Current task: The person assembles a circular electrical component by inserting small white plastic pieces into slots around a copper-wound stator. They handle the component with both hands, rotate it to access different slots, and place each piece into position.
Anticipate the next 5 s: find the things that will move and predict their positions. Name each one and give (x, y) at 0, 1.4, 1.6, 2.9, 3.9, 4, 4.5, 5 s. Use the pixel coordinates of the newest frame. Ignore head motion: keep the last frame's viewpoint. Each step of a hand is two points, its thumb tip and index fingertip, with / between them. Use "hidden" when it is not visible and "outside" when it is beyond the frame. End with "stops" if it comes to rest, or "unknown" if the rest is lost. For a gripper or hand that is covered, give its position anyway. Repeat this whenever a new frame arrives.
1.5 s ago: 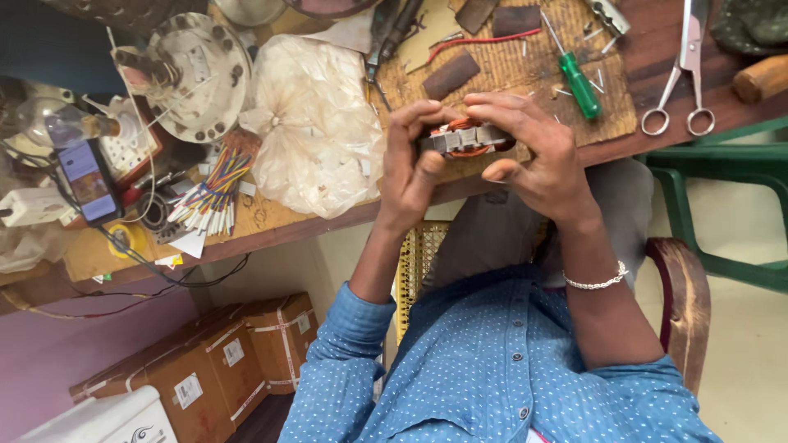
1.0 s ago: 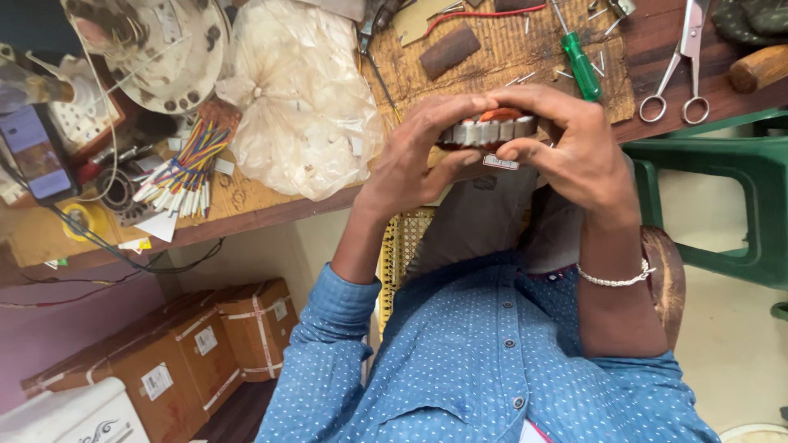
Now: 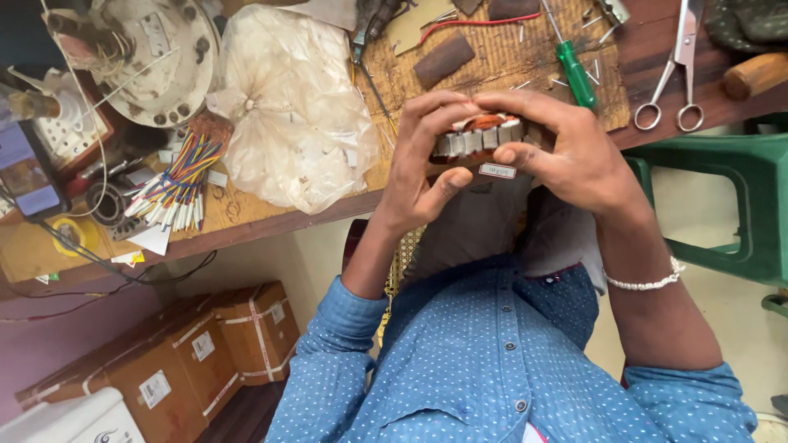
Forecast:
round copper-wound stator: (478, 138) (457, 146) (460, 143) (461, 136) (462, 125) (461, 114) (464, 112) (458, 144)
left hand: (472, 173)/(458, 107) (466, 165)/(451, 124) (469, 159)/(448, 124) (466, 169)/(449, 118) (473, 157)/(474, 128) (470, 153)/(471, 123) (460, 134)/(466, 123) (449, 165)/(429, 121)
right hand: (494, 158)/(487, 98) (472, 159)/(463, 101) (470, 146)/(451, 101) (482, 146)/(468, 105) (477, 143)/(484, 81) (480, 134)/(487, 73) (479, 134)/(490, 82) (476, 166)/(478, 105)

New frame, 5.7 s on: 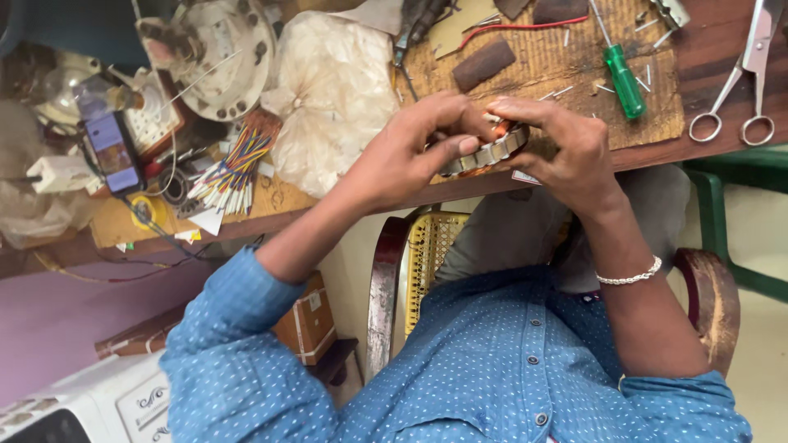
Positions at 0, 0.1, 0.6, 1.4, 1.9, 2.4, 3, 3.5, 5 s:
round copper-wound stator: (483, 149) (483, 147) (480, 142) (475, 140) (483, 144) (487, 146) (488, 132) (474, 122) (493, 128)
left hand: (472, 147)/(483, 138) (473, 141)/(483, 132) (452, 159)/(452, 120) (450, 177)/(442, 140) (460, 167)/(470, 136) (465, 172)/(483, 136) (483, 142)/(488, 110) (461, 151)/(445, 93) (477, 162)/(486, 142)
right hand: (496, 161)/(503, 106) (497, 160)/(504, 104) (496, 157)/(511, 97) (501, 148)/(508, 111) (500, 155)/(508, 113) (502, 167)/(509, 115) (505, 151)/(519, 94) (484, 141)/(489, 87) (489, 139)/(503, 145)

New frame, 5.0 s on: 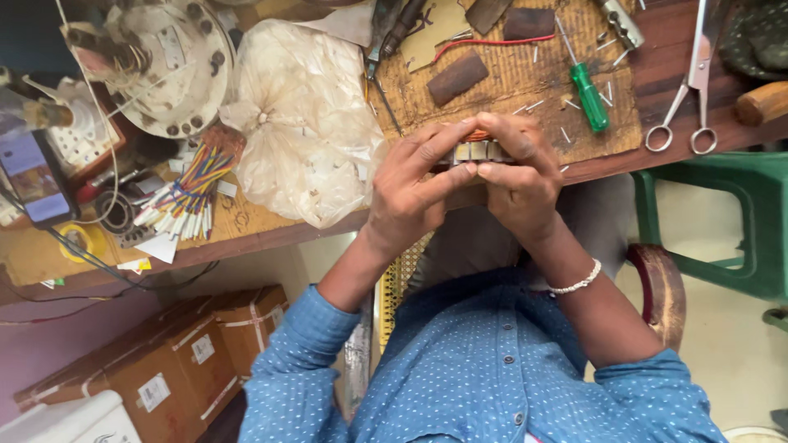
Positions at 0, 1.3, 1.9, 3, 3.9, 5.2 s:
round copper-wound stator: (475, 150) (473, 178) (459, 183) (460, 153) (462, 153) (476, 156)
left hand: (461, 182)/(469, 164) (484, 205)/(480, 151) (474, 207)/(456, 167) (450, 180)/(448, 132) (469, 171)/(458, 128) (476, 182)/(461, 136)
right hand: (470, 160)/(486, 167) (480, 173)/(487, 139) (474, 177)/(471, 139) (462, 171)/(478, 124) (472, 169)/(473, 110) (483, 158)/(482, 119)

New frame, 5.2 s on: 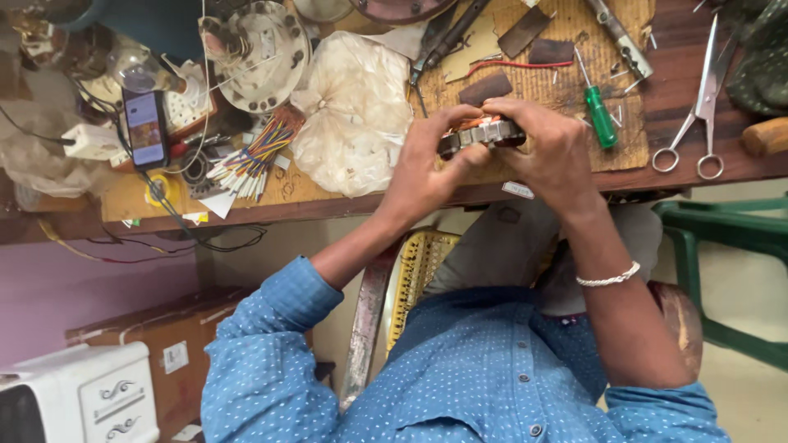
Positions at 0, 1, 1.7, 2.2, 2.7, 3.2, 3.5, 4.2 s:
round copper-wound stator: (481, 135) (481, 142) (483, 145) (473, 132) (485, 120) (472, 135) (470, 134) (490, 123)
left hand: (478, 153)/(470, 115) (473, 127)/(478, 132) (486, 128)/(471, 123) (472, 147)/(477, 111) (478, 138)/(469, 103) (457, 169)/(462, 102) (473, 157)/(469, 111) (481, 145)/(477, 115)
right hand: (489, 143)/(489, 104) (500, 159)/(496, 108) (491, 150)/(495, 122) (490, 150)/(504, 121) (488, 138)/(504, 113) (498, 148)/(509, 123) (484, 153)/(480, 88) (500, 146)/(493, 88)

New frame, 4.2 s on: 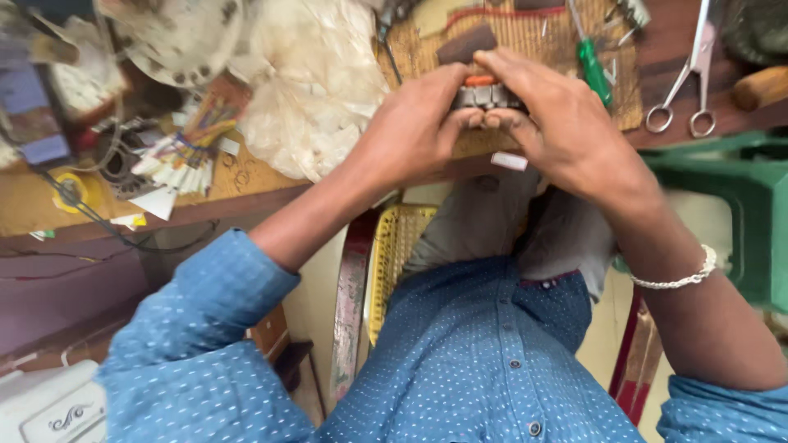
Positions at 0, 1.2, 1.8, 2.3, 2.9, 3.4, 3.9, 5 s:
round copper-wound stator: (483, 95) (481, 103) (475, 107) (482, 74) (474, 102) (474, 112) (476, 101) (469, 97)
left hand: (472, 120)/(466, 86) (482, 128)/(476, 76) (473, 125)/(469, 80) (478, 88)/(472, 41) (474, 132)/(456, 78) (472, 136)/(459, 81) (468, 124)/(462, 71) (442, 126)/(452, 62)
right hand: (496, 120)/(487, 54) (499, 120)/(507, 61) (487, 118)/(471, 63) (485, 91)/(475, 30) (484, 126)/(481, 69) (481, 129)/(475, 82) (482, 125)/(484, 75) (471, 120)/(475, 74)

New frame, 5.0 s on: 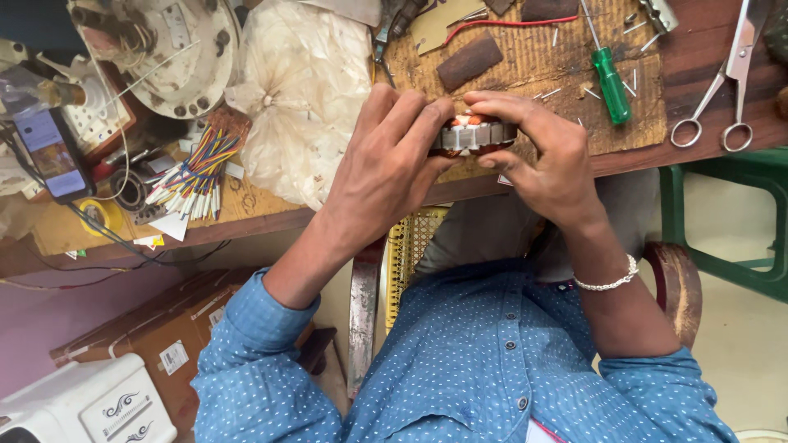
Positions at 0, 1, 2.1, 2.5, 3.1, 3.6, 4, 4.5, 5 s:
round copper-wound stator: (472, 135) (479, 143) (486, 161) (485, 164) (490, 164) (512, 156) (499, 156) (495, 158) (498, 151)
left hand: (442, 164)/(451, 100) (461, 171)/(442, 117) (480, 184)/(478, 134) (471, 186)/(466, 132) (482, 191)/(477, 124) (502, 184)/(501, 122) (492, 184)/(490, 126) (492, 186)/(484, 129) (487, 169)/(485, 115)
right hand: (473, 163)/(479, 105) (484, 170)/(497, 115) (480, 183)/(495, 137) (488, 189)/(518, 118) (493, 185)/(498, 127) (507, 176)/(531, 119) (504, 177)/(516, 122) (495, 182)/(502, 129) (485, 168)/(507, 118)

